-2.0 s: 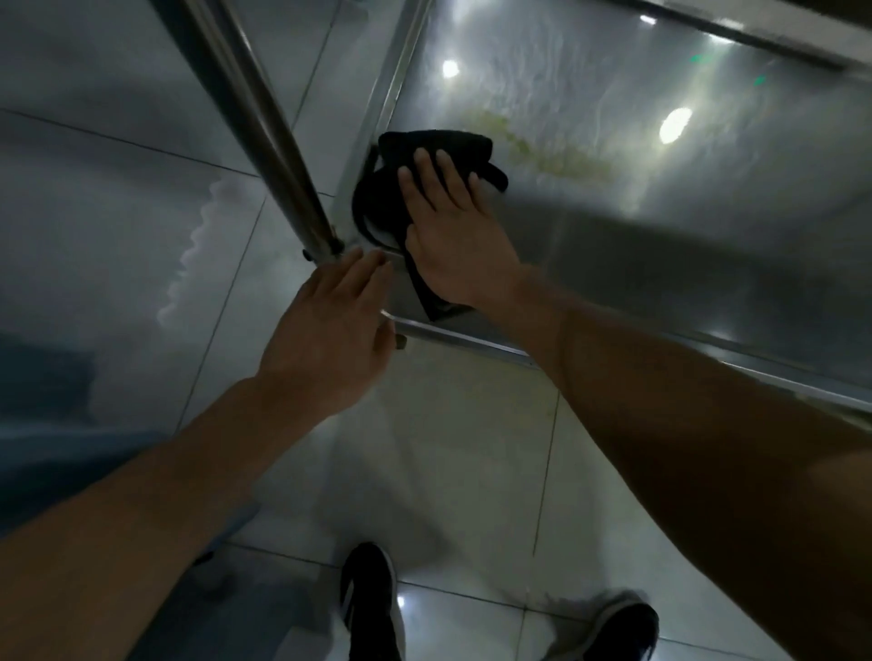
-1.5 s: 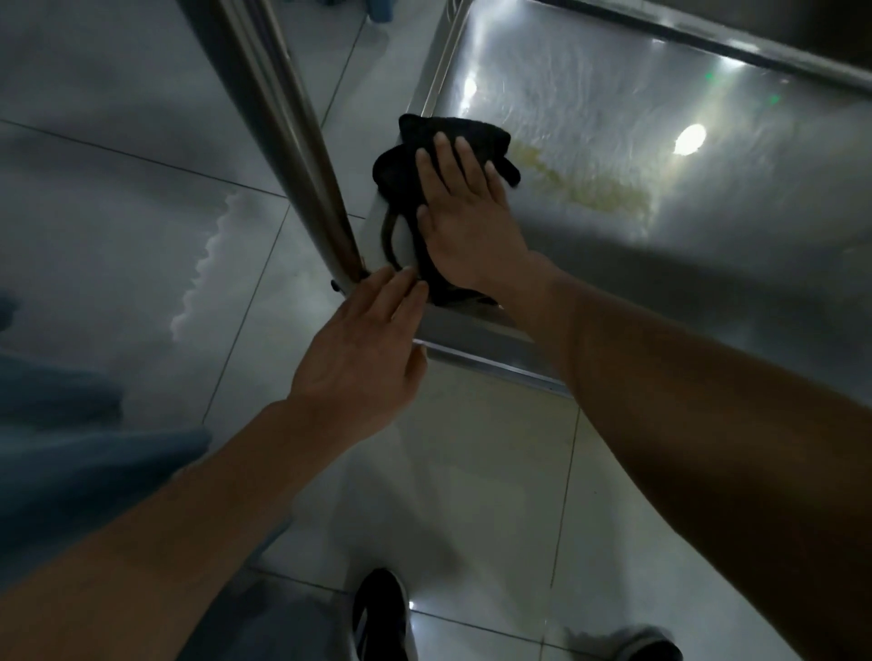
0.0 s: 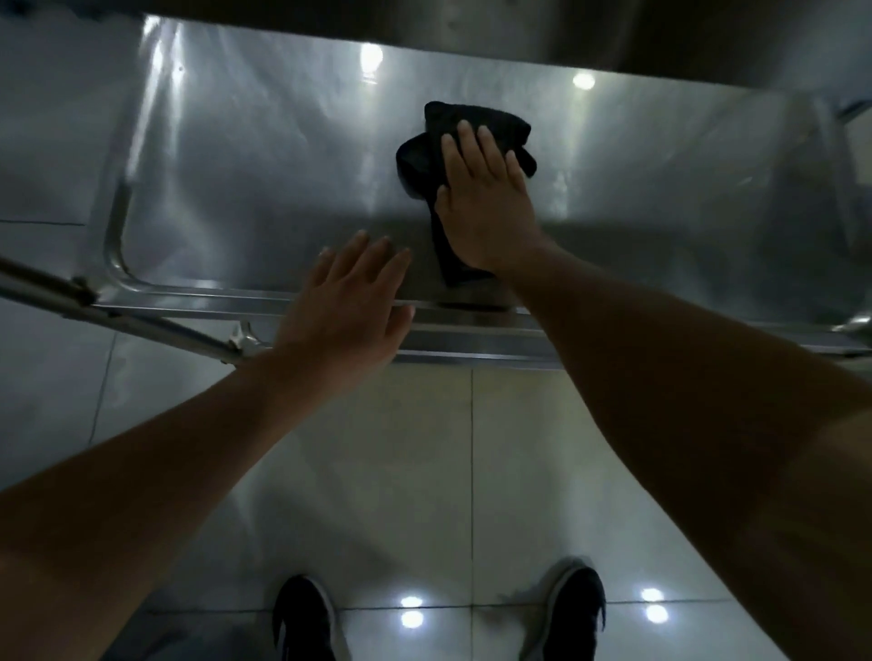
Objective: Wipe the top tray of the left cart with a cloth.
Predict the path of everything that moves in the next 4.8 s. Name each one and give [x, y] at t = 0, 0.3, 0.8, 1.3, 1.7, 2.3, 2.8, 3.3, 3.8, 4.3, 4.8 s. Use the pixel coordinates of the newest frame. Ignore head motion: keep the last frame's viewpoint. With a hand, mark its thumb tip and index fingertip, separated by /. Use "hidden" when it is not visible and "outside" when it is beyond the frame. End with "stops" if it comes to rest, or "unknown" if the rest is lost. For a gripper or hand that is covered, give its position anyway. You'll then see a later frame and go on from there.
black cloth: [466, 174] [568, 182] [681, 189] [781, 182] [819, 219] [812, 279] [665, 280] [484, 267] [289, 256] [155, 247] [235, 260]
left hand: [408, 300]/[401, 246] [501, 297]/[496, 245] [628, 303]/[622, 251] [718, 303]/[719, 245] [773, 315]/[765, 265] [703, 361]/[692, 309] [552, 366]/[547, 311] [374, 368]/[367, 308] [202, 366]/[194, 309] [122, 370]/[110, 312] [165, 357]/[155, 299]
right hand: [445, 192]/[453, 138] [546, 197]/[558, 145] [661, 200]/[673, 152] [763, 190]/[776, 143] [800, 223]/[818, 176] [781, 287]/[807, 236] [637, 295]/[660, 237] [458, 285]/[471, 226] [267, 281]/[263, 220] [140, 270]/[121, 215] [223, 287]/[208, 234]

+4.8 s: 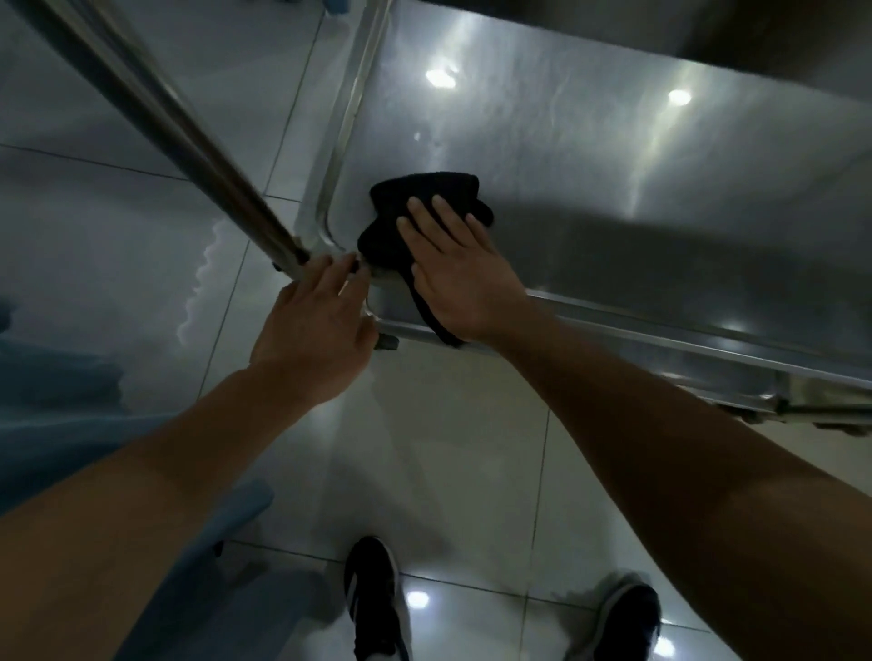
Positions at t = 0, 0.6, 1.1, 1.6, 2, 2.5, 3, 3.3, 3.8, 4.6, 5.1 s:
black cloth: [428, 241] [696, 299] outside outside outside [797, 246] [568, 229] [460, 226] [366, 212] [477, 239] [578, 378]
left hand: [367, 318]/[359, 266] [643, 349]/[641, 295] [816, 396]/[817, 343] [848, 399]/[858, 351] [797, 373]/[799, 324] [657, 340]/[657, 293] [494, 337]/[492, 285] [401, 339]/[398, 287] [338, 322]/[337, 274] [410, 361]/[416, 315] [493, 426]/[495, 379]
right hand: [417, 263]/[407, 215] [675, 325]/[680, 270] outside outside outside [772, 252]/[788, 204] [551, 243]/[550, 189] [451, 248]/[435, 196] [356, 229]/[336, 179] [477, 247]/[459, 204] [576, 395]/[570, 352]

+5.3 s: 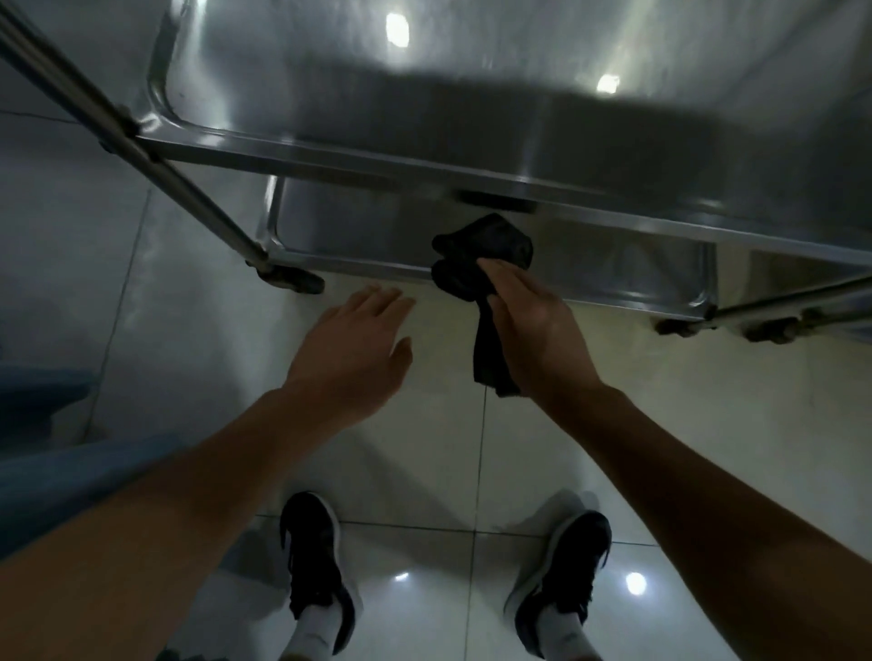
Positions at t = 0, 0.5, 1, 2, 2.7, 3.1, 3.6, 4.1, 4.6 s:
black cloth: [490, 286] [507, 299] [480, 263] [477, 208] [543, 207] [618, 215] [676, 234] [676, 266] [628, 274]
left hand: [407, 333]/[411, 285] [442, 335]/[445, 304] [441, 293]/[443, 276] [450, 258]/[444, 227] [512, 249]/[508, 232] [563, 254]/[560, 237] [598, 265]/[597, 243] [588, 282]/[592, 258] [531, 289]/[536, 268]
right hand: [487, 297]/[479, 270] [510, 286]/[501, 261] [479, 252]/[473, 231] [465, 204]/[474, 174] [533, 204]/[547, 175] [607, 211]/[626, 184] [668, 227]/[689, 205] [663, 260]/[685, 235] [618, 271]/[634, 243]

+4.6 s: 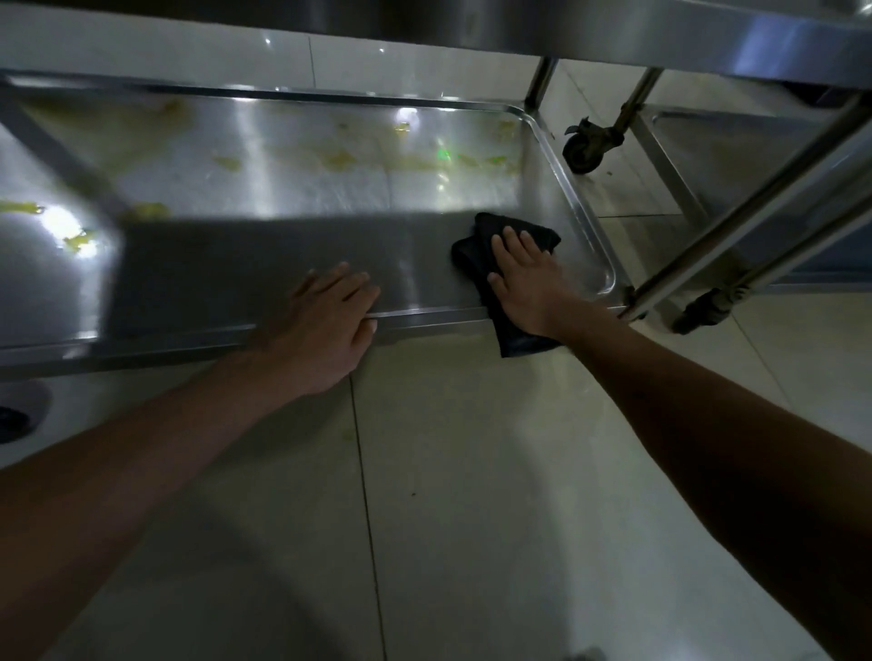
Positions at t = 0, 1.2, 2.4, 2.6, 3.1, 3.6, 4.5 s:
black cloth: [508, 274] [267, 294] [569, 262] [567, 239] [516, 206] [408, 196] [160, 231]
left hand: [370, 319]/[371, 289] [181, 326]/[178, 280] [449, 268]/[438, 244] [446, 261]/[436, 241] [407, 255]/[399, 227] [322, 248]/[317, 219] [20, 324]/[34, 296]
right hand: [492, 272]/[500, 234] [239, 304]/[238, 252] [554, 255]/[564, 222] [549, 231]/[563, 201] [499, 201]/[509, 171] [389, 192]/[396, 160] [127, 234]/[131, 187]

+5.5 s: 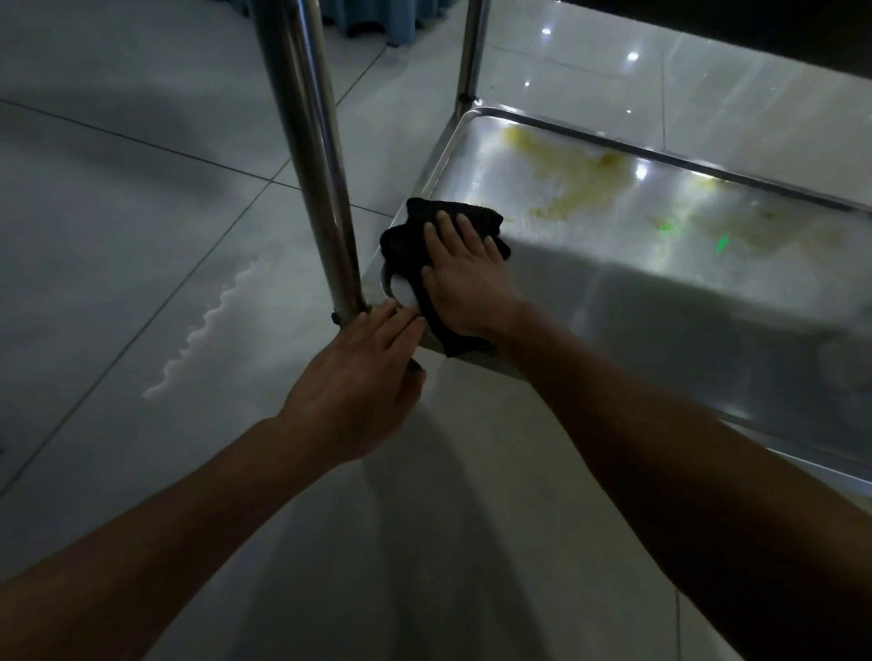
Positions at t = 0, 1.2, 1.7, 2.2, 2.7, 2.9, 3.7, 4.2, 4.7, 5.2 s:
black cloth: [446, 264] [542, 226] [668, 258] [807, 301] outside outside outside outside [851, 453] [672, 394]
left hand: [419, 372]/[420, 319] [506, 292]/[495, 258] [633, 319]/[614, 289] [774, 360]/[755, 316] outside outside outside outside [767, 464]/[754, 406] [583, 417]/[561, 358]
right hand: [427, 264]/[432, 221] [522, 222]/[532, 192] [654, 252]/[665, 219] [805, 290]/[797, 271] outside outside outside outside [830, 459]/[835, 402] [651, 411]/[661, 352]

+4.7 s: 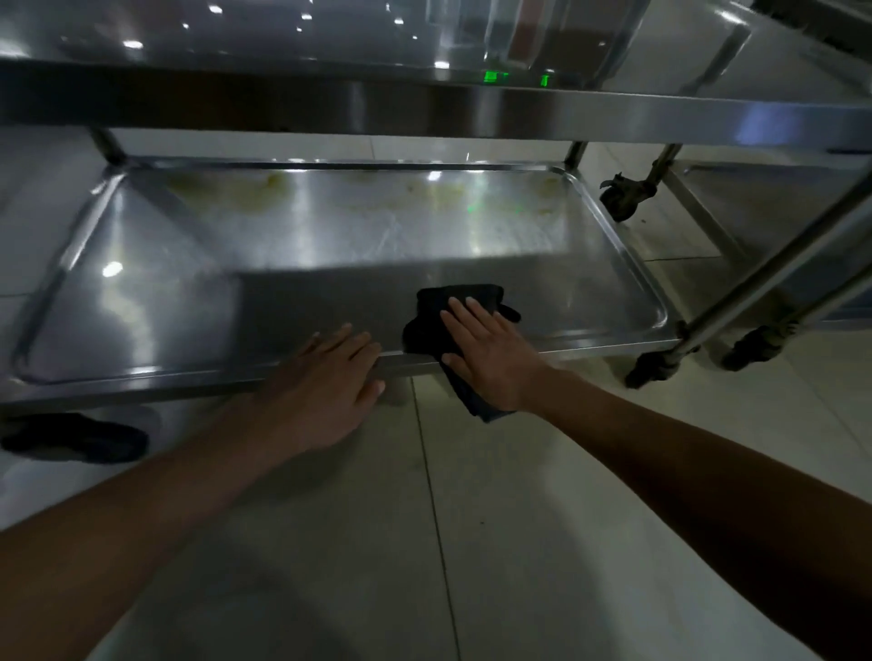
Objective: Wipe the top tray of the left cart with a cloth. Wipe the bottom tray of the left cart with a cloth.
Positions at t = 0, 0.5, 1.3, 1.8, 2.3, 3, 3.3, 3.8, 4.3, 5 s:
black cloth: [462, 341] [329, 352] [133, 368] [79, 399] outside hidden hidden hidden hidden hidden
left hand: [383, 376]/[379, 337] [201, 406]/[206, 363] [13, 447]/[25, 420] outside outside unknown
right hand: [446, 352]/[446, 309] [314, 373]/[313, 323] [133, 391]/[93, 342] [94, 413]/[27, 372] outside unknown

